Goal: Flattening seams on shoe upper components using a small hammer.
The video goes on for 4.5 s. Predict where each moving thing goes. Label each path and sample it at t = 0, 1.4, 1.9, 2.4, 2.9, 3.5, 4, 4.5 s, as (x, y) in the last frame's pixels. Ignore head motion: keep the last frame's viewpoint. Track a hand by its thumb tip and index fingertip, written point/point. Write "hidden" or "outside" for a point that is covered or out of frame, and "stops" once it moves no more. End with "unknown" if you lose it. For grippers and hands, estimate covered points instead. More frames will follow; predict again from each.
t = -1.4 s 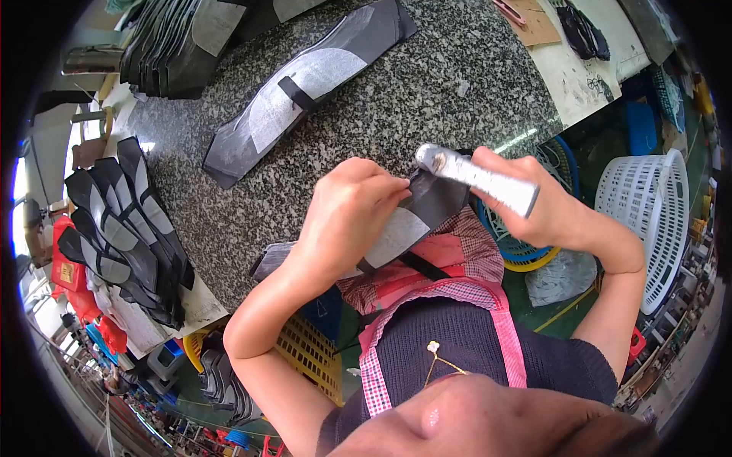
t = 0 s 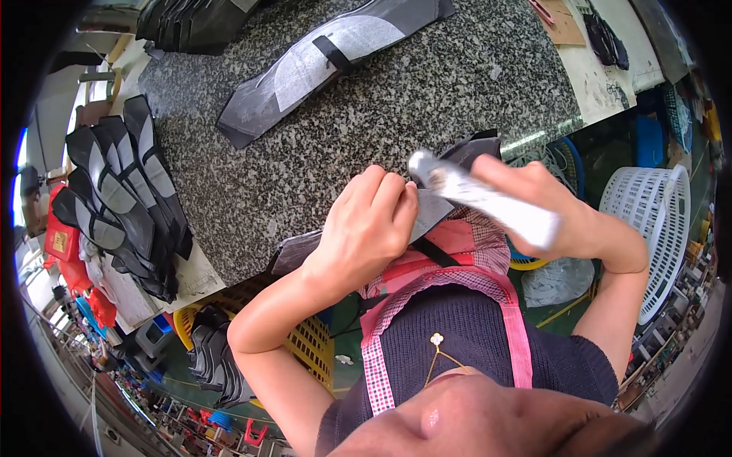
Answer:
small metal hammer with wooden handle: (478, 197) (497, 137) (482, 171) (462, 181) (520, 121) (480, 176) (482, 168) (458, 208)
black and grey shoe upper piece: (417, 215) (444, 182) (444, 191) (436, 201) (465, 163) (479, 138) (468, 154) (468, 150)
left hand: (398, 213)/(411, 192) (413, 178)/(416, 165) (415, 191)/(418, 170) (397, 207)/(397, 195) (420, 190)/(421, 168) (406, 190)/(412, 172) (395, 221)/(406, 190) (382, 227)/(395, 199)
right hand: (490, 210)/(484, 187) (504, 157)/(504, 152) (491, 192)/(477, 174) (473, 200)/(464, 178) (517, 151)/(507, 134) (500, 189)/(491, 171) (481, 199)/(480, 169) (485, 222)/(463, 203)

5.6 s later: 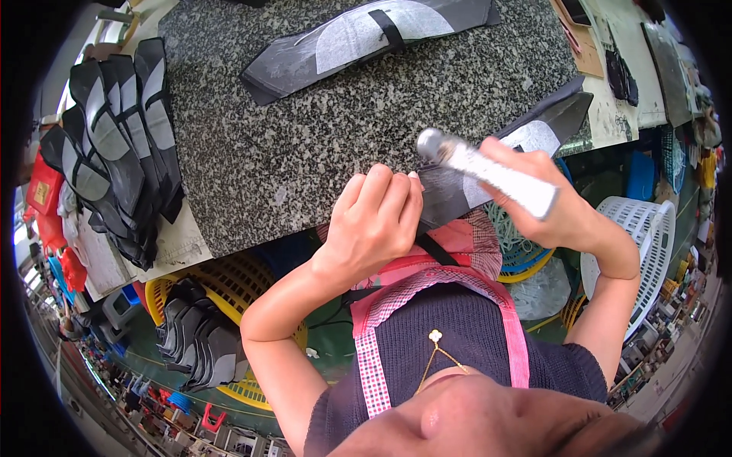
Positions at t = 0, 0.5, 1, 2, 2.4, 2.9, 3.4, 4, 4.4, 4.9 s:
small metal hammer with wooden handle: (483, 169) (465, 189) (486, 179) (550, 89) (570, 104) (539, 156) (527, 142) (548, 142) (521, 150) (534, 141)
black and grey shoe upper piece: (503, 154) (512, 154) (517, 145) (98, 118) stops
black and grey shoe upper piece: (380, 32) (380, 32) (380, 32) (380, 24) (392, 184) (416, 188) (415, 191) (427, 198) (425, 202) (431, 208)
left hand: (406, 196)/(408, 184) (406, 209)/(412, 180) (447, 226)/(460, 193) (354, 11)/outside (456, 126)/(447, 114) (461, 132)/(472, 114) (460, 140)/(472, 127) (452, 152)/(467, 135) (448, 158)/(454, 143) (444, 164)/(451, 155)
right hand: (500, 196)/(478, 168) (481, 203)/(479, 180) (482, 208)/(480, 176) (561, 94)/(538, 108) (582, 111)/(548, 120) (540, 173)/(534, 165) (543, 158)/(540, 155) (540, 164)/(533, 151) (521, 168)/(519, 152) (536, 170)/(531, 150)

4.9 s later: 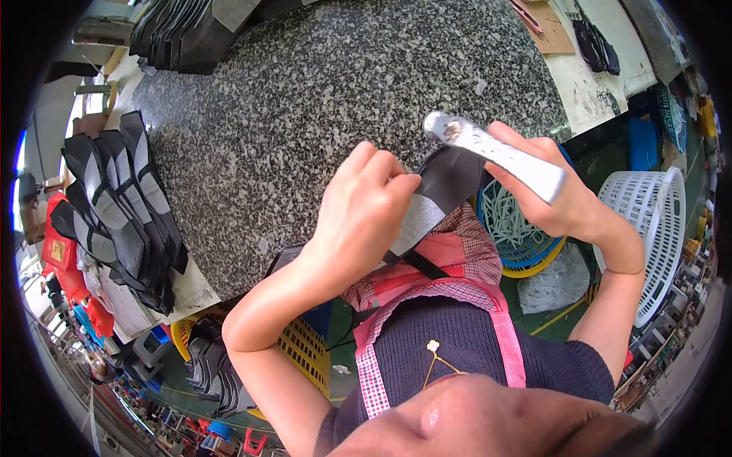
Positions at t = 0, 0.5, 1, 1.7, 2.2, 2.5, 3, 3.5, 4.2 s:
small metal hammer with wooden handle: (492, 151) (488, 166) (476, 188) (496, 120) (506, 144) (476, 150) (471, 176) (425, 221) (477, 176)
black and grey shoe upper piece: (403, 234) (408, 227) (398, 236) (428, 184) (432, 186) (423, 194) (429, 197) (424, 182) (471, 144)
left hand: (409, 189)/(414, 179) (392, 215)/(408, 192) (378, 224)/(389, 206) (411, 171)/(413, 155) (411, 181)/(413, 160) (390, 201)/(396, 183) (382, 222)/(386, 201) (365, 232)/(370, 219) (412, 194)/(412, 179)
right hand: (498, 182)/(490, 161) (491, 198)/(480, 175) (481, 217)/(468, 188) (498, 141)/(494, 138) (491, 171)/(468, 150) (482, 169)/(466, 154) (463, 199)/(451, 178) (445, 223)/(439, 210) (482, 192)/(471, 168)

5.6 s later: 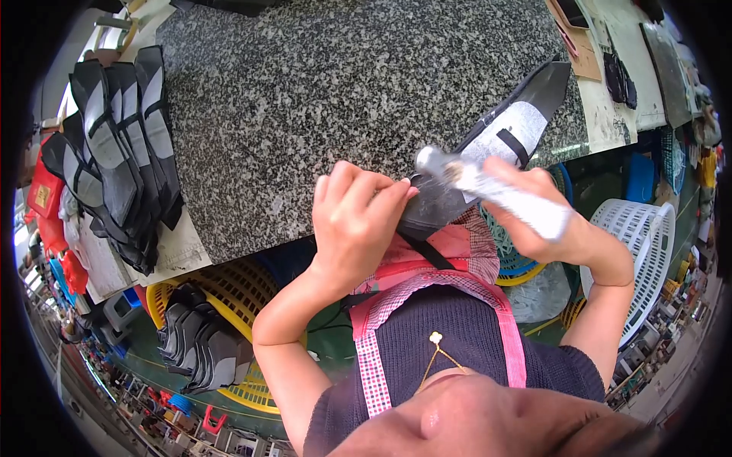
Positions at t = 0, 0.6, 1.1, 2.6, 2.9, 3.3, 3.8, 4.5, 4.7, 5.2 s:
small metal hammer with wooden handle: (489, 190) (465, 200) (507, 120) (544, 89) (542, 85) (513, 30) (436, 4) (502, 9) (573, 102) (537, 176)
black and grey shoe upper piece: (503, 142) (501, 144) (479, 161) (89, 144) stops
stack of black and grey shoe upper pieces: hidden hidden hidden hidden (349, 4) (336, 37) (345, 36) stops
black and grey shoe upper piece: hidden hidden hidden hidden hidden (343, 90) (344, 83) (326, 218) (414, 219) (413, 207)
left hand: (407, 196)/(403, 186) (418, 219)/(422, 192) (456, 203)/(472, 174) unknown
right hand: (491, 211)/(481, 183) (474, 210)/(470, 183) (517, 149)/(499, 151) (557, 83)/(536, 105) (554, 79)/(533, 97) (517, 48)/(498, 63) (438, 24)/(446, 26) (497, 27)/(486, 31) (574, 129)/(543, 138) (538, 192)/(530, 182)

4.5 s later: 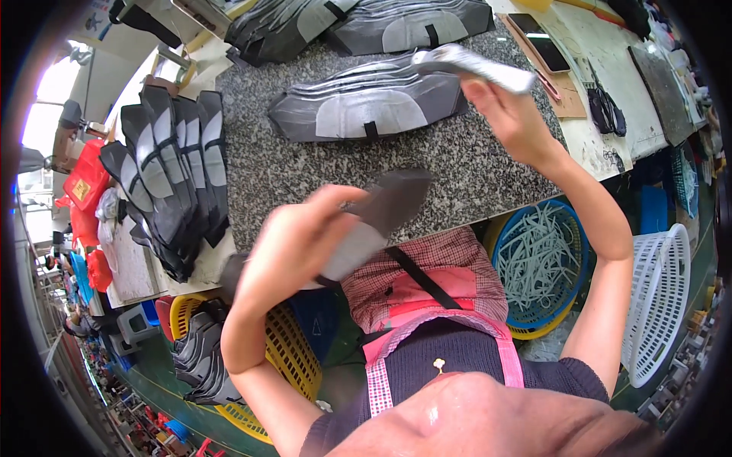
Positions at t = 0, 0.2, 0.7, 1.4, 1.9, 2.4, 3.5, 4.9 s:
small metal hammer with wooden handle: (471, 71) (534, 135) (521, 209) (508, 204) (523, 193) (500, 216) (533, 177) (506, 199)
black and grey shoe upper piece: (343, 246) (417, 253) (416, 244) (412, 250) (430, 250) (432, 255) (452, 235) (458, 234)
left hand: (343, 222)/(349, 198) (435, 233)/(442, 212) (462, 202)/(465, 181) (448, 203)/(458, 187) (443, 219)/(460, 202) (442, 221)/(450, 208) (455, 201)/(461, 189) (428, 238)/(445, 211)
right hand: (466, 87)/(464, 92) (534, 157)/(517, 173) (522, 221)/(517, 216) (519, 213)/(506, 207) (520, 213)/(513, 197) (506, 228)/(507, 212) (521, 198)/(513, 181) (508, 218)/(505, 206)

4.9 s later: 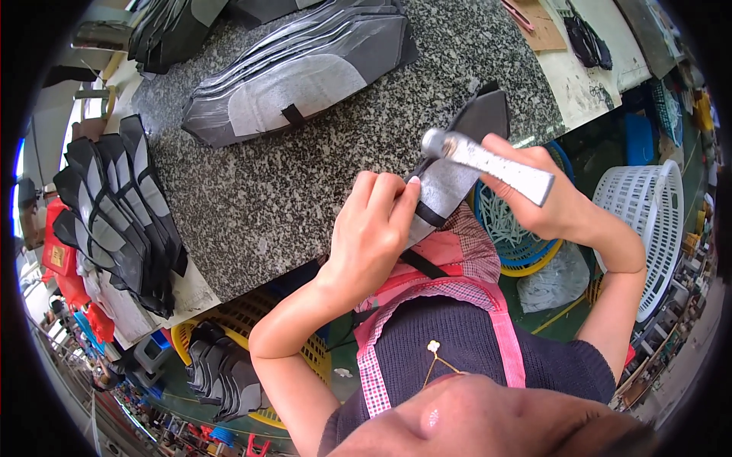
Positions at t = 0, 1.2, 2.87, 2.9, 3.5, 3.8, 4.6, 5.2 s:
small metal hammer with wooden handle: (485, 162) (496, 122) (484, 153) (483, 159) (456, 171) (446, 200) (435, 205) (464, 119)
black and grey shoe upper piece: (432, 206) (454, 158) (464, 159) (460, 160) (467, 147) (466, 151) (469, 153) (449, 161)
left hand: (398, 216)/(413, 183) (412, 182)/(415, 166) (403, 201)/(403, 185) (401, 202)/(403, 185) (386, 212)/(385, 198) (378, 215)/(369, 201) (384, 223)/(380, 207) (432, 200)/(437, 169)
right hand: (491, 185)/(485, 170) (492, 143)/(477, 128) (481, 191)/(474, 163) (480, 196)/(473, 166) (473, 204)/(459, 183) (459, 220)/(446, 199) (443, 219)/(431, 195) (475, 140)/(458, 146)

